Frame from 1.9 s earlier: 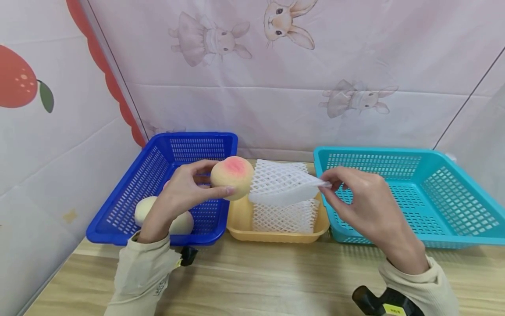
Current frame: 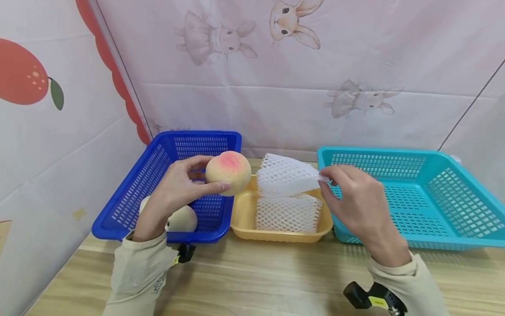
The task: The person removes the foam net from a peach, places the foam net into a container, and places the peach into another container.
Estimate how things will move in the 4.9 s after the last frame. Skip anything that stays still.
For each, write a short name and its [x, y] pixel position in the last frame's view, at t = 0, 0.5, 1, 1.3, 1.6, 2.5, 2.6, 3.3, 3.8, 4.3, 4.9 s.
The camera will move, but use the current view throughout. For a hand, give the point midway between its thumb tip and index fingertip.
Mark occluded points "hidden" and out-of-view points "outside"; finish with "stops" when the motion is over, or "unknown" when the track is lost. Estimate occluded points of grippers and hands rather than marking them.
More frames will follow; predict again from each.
yellow peach with pink blush: [229, 173] [229, 173] [228, 174] [226, 173] [227, 174] [201, 178] [196, 179] [191, 184] [189, 185] [188, 186] [200, 196]
white foam net sleeve: [287, 176] [272, 185] [264, 191] [273, 195] [277, 194] [282, 191] stops
left hand: [220, 173] [220, 174] [219, 174] [218, 174] [218, 175] [194, 177] [190, 178] [185, 184] [185, 184] [186, 186] [198, 198]
right hand: [316, 180] [287, 195] [281, 207] [295, 200] [296, 197] [262, 207] [253, 210] [224, 210] [228, 212] stops

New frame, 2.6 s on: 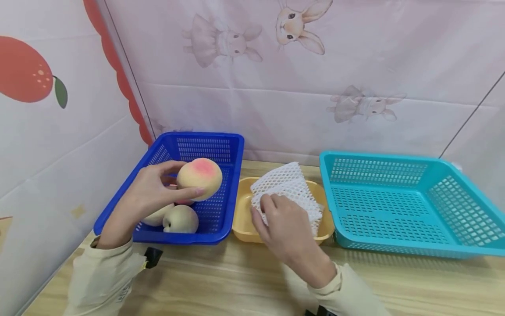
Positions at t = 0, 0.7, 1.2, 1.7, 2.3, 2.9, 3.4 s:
yellow peach with pink blush: [200, 179] [194, 184] [192, 184] [191, 185] [203, 196] [211, 204] [210, 206]
left hand: [194, 178] [189, 183] [188, 183] [189, 185] [200, 198] [210, 206] [206, 207]
right hand: [255, 211] [226, 210] stops

